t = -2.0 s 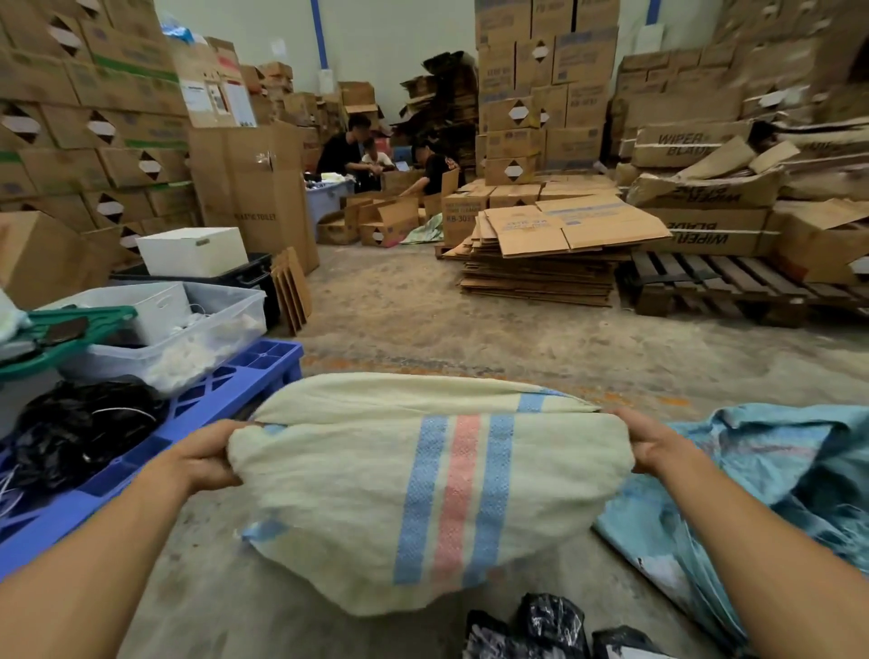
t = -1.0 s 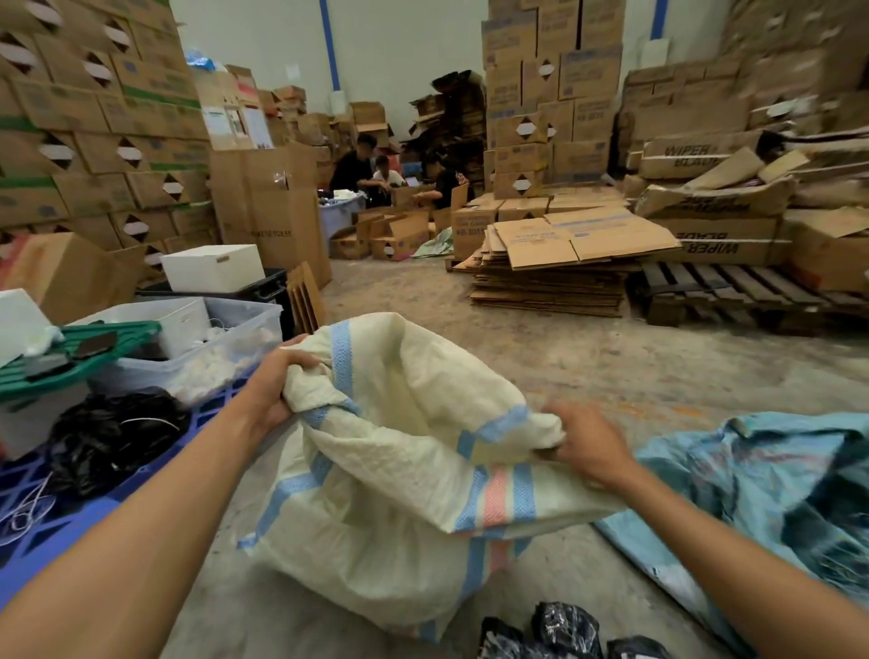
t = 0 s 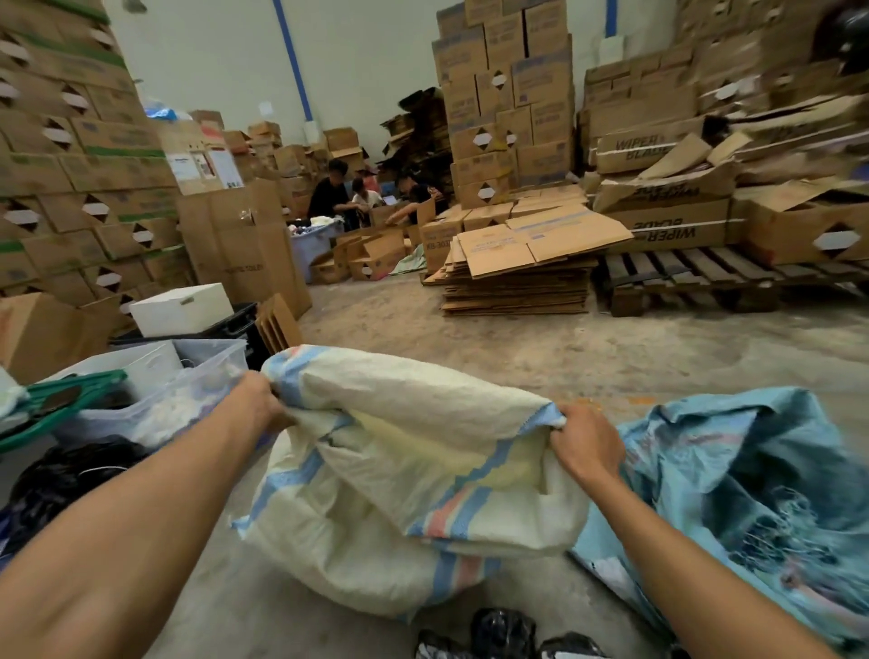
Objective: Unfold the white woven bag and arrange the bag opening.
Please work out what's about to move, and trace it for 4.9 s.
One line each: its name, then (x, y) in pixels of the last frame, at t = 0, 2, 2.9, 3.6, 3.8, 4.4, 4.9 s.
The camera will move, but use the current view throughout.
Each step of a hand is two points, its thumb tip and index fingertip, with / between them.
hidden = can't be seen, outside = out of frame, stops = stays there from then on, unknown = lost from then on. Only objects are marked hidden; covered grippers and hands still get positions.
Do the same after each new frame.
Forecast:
white woven bag with stripes: (414, 476) (356, 472) (373, 492) (376, 505) (381, 496) (357, 467) (340, 504)
left hand: (275, 372)/(298, 383) (219, 409)/(250, 404) (266, 397)/(267, 394) (253, 459)/(266, 434) (258, 422)/(267, 417) (234, 405)/(252, 416) (216, 415)/(240, 424)
right hand: (562, 426)/(556, 422) (510, 368)/(498, 396) (485, 420)/(476, 424) (527, 432)/(510, 422) (508, 424)/(498, 420) (431, 399)/(431, 382) (395, 558)/(402, 523)

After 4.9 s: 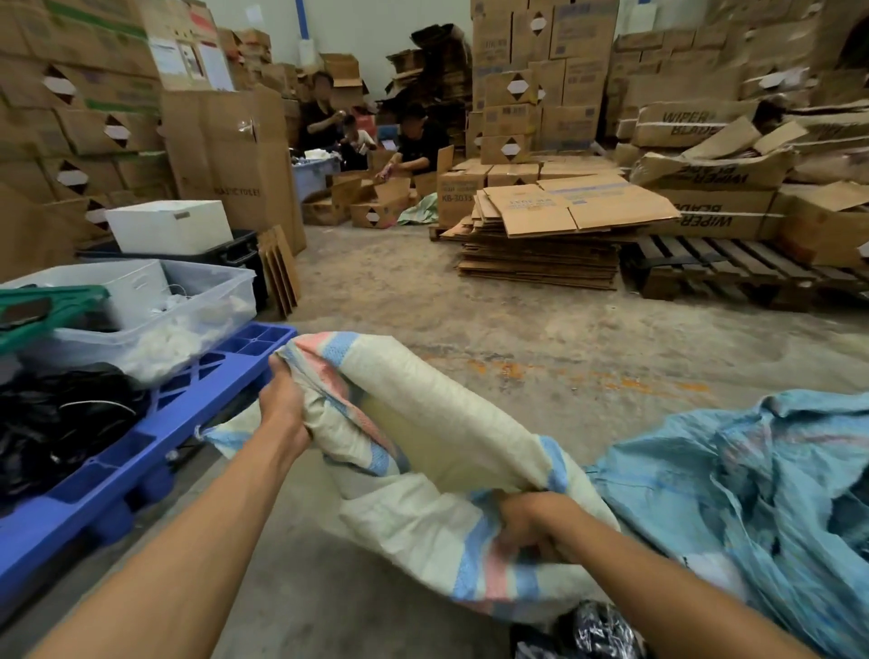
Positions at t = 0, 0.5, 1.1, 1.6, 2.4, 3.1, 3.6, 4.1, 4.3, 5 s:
white woven bag with stripes: (428, 476) (424, 487) (416, 467) (442, 505) (422, 517) (429, 523) (428, 545) (428, 542) (423, 526) (428, 523)
left hand: (280, 353)/(301, 368) (370, 403)/(355, 359) (296, 410)/(281, 374) (331, 418)/(320, 408) (344, 438)/(335, 401) (368, 568)/(368, 568) unknown
right hand: (490, 543)/(483, 501) (390, 452)/(384, 444) (489, 415)/(525, 405) (479, 521)/(514, 488) (462, 533)/(450, 514) (462, 472)/(462, 418) (471, 507)/(496, 458) (474, 507)/(483, 485) (458, 552)/(456, 556) (484, 468)/(472, 454)

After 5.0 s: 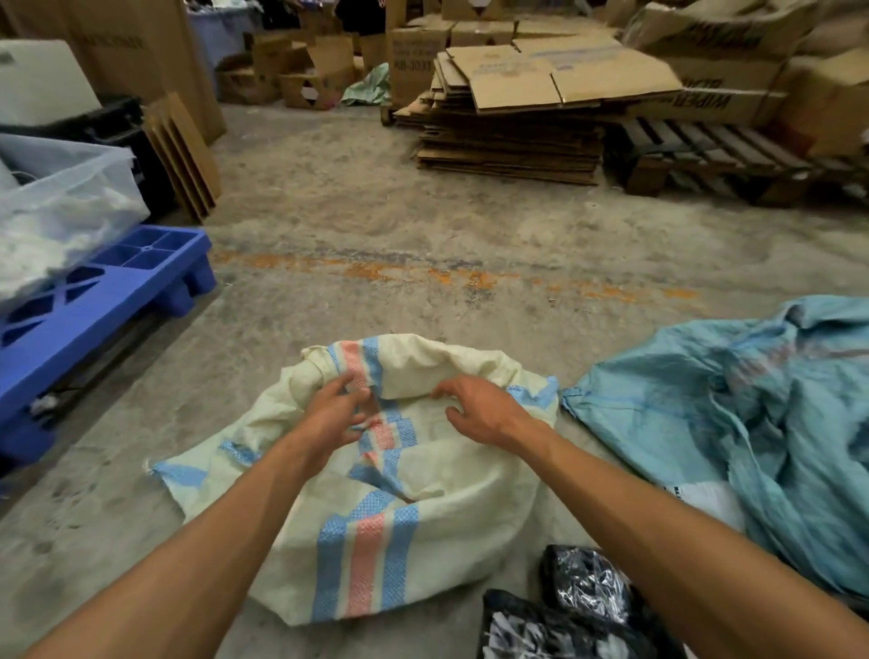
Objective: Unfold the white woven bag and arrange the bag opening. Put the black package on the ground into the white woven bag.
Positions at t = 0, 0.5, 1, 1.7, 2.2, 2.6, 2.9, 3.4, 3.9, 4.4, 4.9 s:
flat black package with torn label: (557, 633) (557, 633) outside (537, 624) (365, 359) (328, 449) (346, 460) (358, 454) (364, 450) (356, 452) (332, 447)
flat black package with white shipping label: hidden outside outside outside (560, 361) (429, 437) (437, 461) (456, 445) (452, 425) (448, 440) (481, 443)
left hand: (366, 391)/(366, 375) (551, 541)/(547, 516) outside/(539, 578) outside/(533, 560) (375, 338)/(328, 314) (356, 428)/(345, 408) (367, 429)/(324, 398) (351, 419)/(337, 405) (363, 480)/(350, 409) (366, 491)/(350, 407) (568, 535)/(561, 511)
right hand: (451, 408)/(435, 391) (590, 505)/(575, 460) outside/(694, 606) outside/(781, 620) (534, 363)/(544, 323) (429, 435)/(421, 403) (451, 445)/(438, 432) (469, 422)/(461, 405) (462, 462)/(444, 381) (471, 473)/(425, 425) (602, 469)/(598, 450)

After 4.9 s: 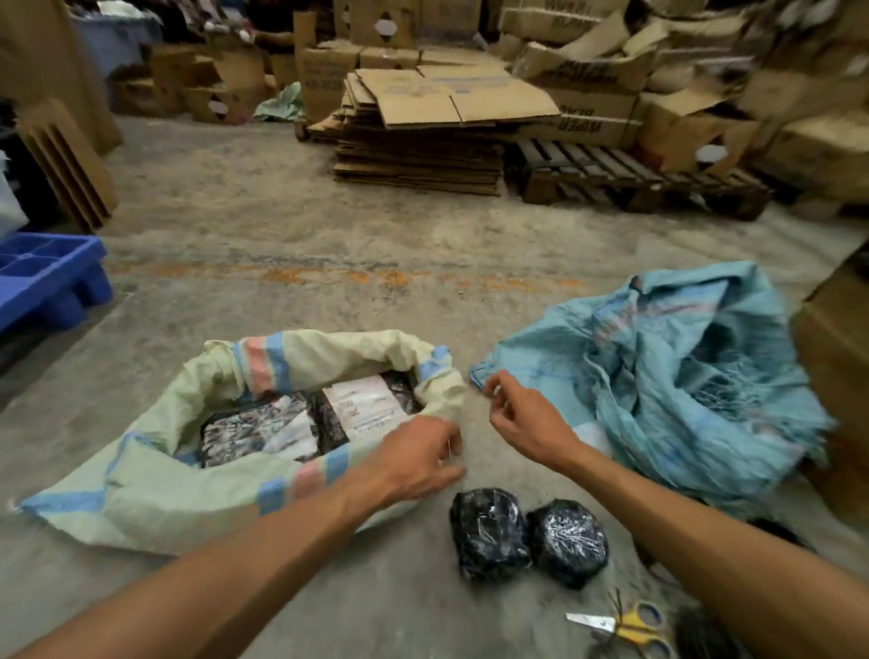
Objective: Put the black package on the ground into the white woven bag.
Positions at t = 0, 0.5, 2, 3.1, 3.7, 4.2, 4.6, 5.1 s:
small round black package: (489, 533) (501, 509) (285, 415) stops
small round black package: (568, 542) (543, 491) (363, 390) stops
black cylindrical package with white label: (704, 537) (704, 537) (704, 537) (615, 452) (214, 381) (197, 426) (188, 414) (155, 436)
black cylindrical package: (790, 566) (790, 566) (790, 566) (704, 440) (371, 350) (398, 367) (415, 369) (421, 364)
left hand: (464, 468)/(460, 451) (495, 555)/(498, 458) (641, 524)/(615, 476) (637, 430)/(628, 418) (218, 340)/(231, 360) (207, 393)/(185, 410) (221, 401)/(157, 388) (202, 431)/(160, 400)
right hand: (492, 413)/(487, 396) (548, 532)/(536, 456) (699, 438)/(685, 411) (699, 449)/(736, 447) (359, 325)/(378, 319) (381, 331)/(392, 342) (387, 371)/(416, 337) (405, 379)/(406, 342)

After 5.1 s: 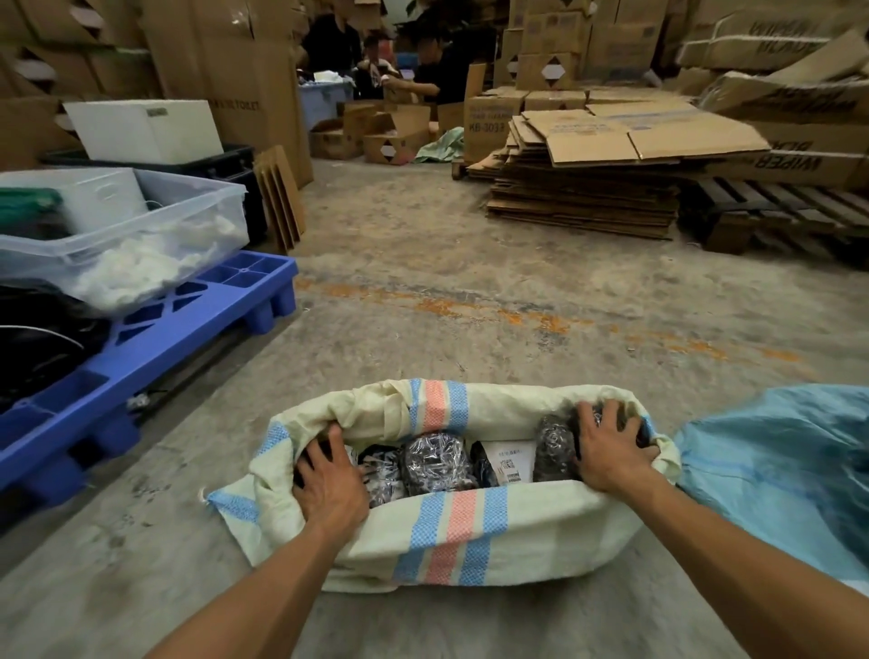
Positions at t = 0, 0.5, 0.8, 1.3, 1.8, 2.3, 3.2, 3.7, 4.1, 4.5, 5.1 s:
small round black package: (555, 450) (555, 450) (555, 450) (555, 450) (500, 452) (515, 462) stops
black cylindrical package: (597, 435) (602, 441) (599, 442) (595, 451) (613, 443) stops
long black cylindrical package with label: hidden hidden hidden hidden hidden hidden outside outside (524, 428) (389, 454) (373, 442)
long black cylindrical package with label: hidden hidden hidden hidden hidden hidden outside outside (700, 446) (584, 436) (562, 443)
left hand: (361, 461)/(329, 422) (372, 466)/(338, 414) (369, 466)/(343, 412) (379, 455)/(355, 419) (455, 470)/(406, 410) (544, 479)/(525, 460) outside (807, 654)/(861, 642) (468, 398)/(472, 380) (348, 446)/(348, 436) (324, 440)/(336, 439)
right hand: (577, 450)/(579, 404) (590, 458)/(577, 417) (590, 459)/(572, 412) (574, 457)/(569, 429) (510, 489)/(482, 434) (599, 482)/(581, 426) outside outside (777, 465)/(743, 405) (612, 437)/(596, 418) (603, 479)/(545, 448)

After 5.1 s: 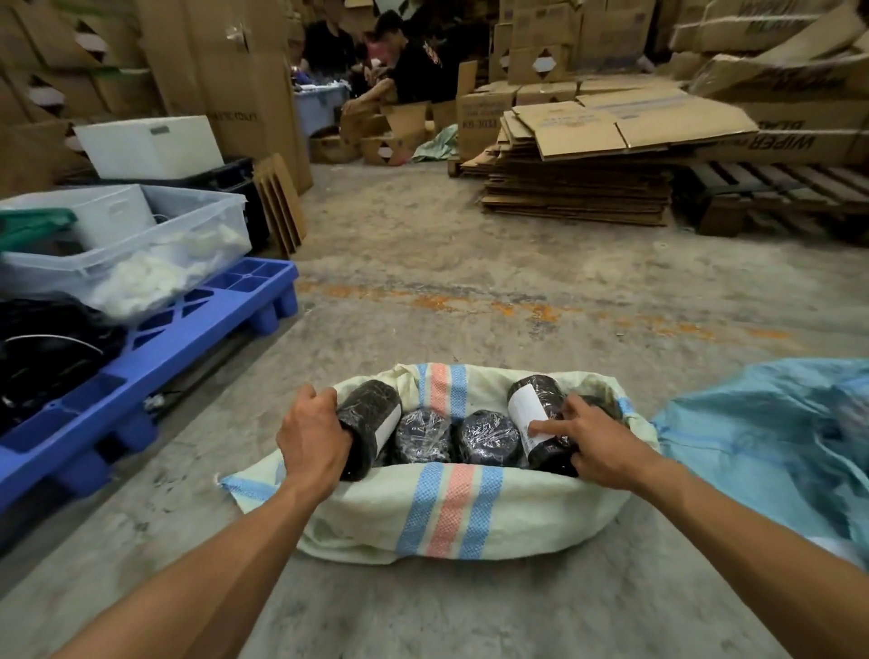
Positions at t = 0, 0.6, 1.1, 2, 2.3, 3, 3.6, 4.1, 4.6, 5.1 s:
white woven bag with stripes: (441, 476) (447, 480) (443, 483) (438, 495) (438, 495) (438, 495) (438, 495) (438, 495) (438, 495) (444, 481)
black cylindrical package with white label: outside outside outside outside outside outside (480, 390) (428, 429) stops
black cylindrical package with white label: hidden hidden hidden hidden outside outside (721, 461) (491, 419) stops
left hand: (321, 426)/(331, 423) (402, 425)/(368, 402) (396, 447)/(355, 404) outside outside outside (502, 353)/(467, 369) (433, 374)/(391, 389) (372, 364)/(342, 359) (342, 404)/(312, 413)
right hand: (579, 453)/(526, 427) (445, 532)/(418, 533) (451, 527)/(433, 523) outside outside outside (684, 422)/(720, 382) (469, 384)/(520, 375) (573, 367)/(598, 370) (631, 435)/(632, 433)

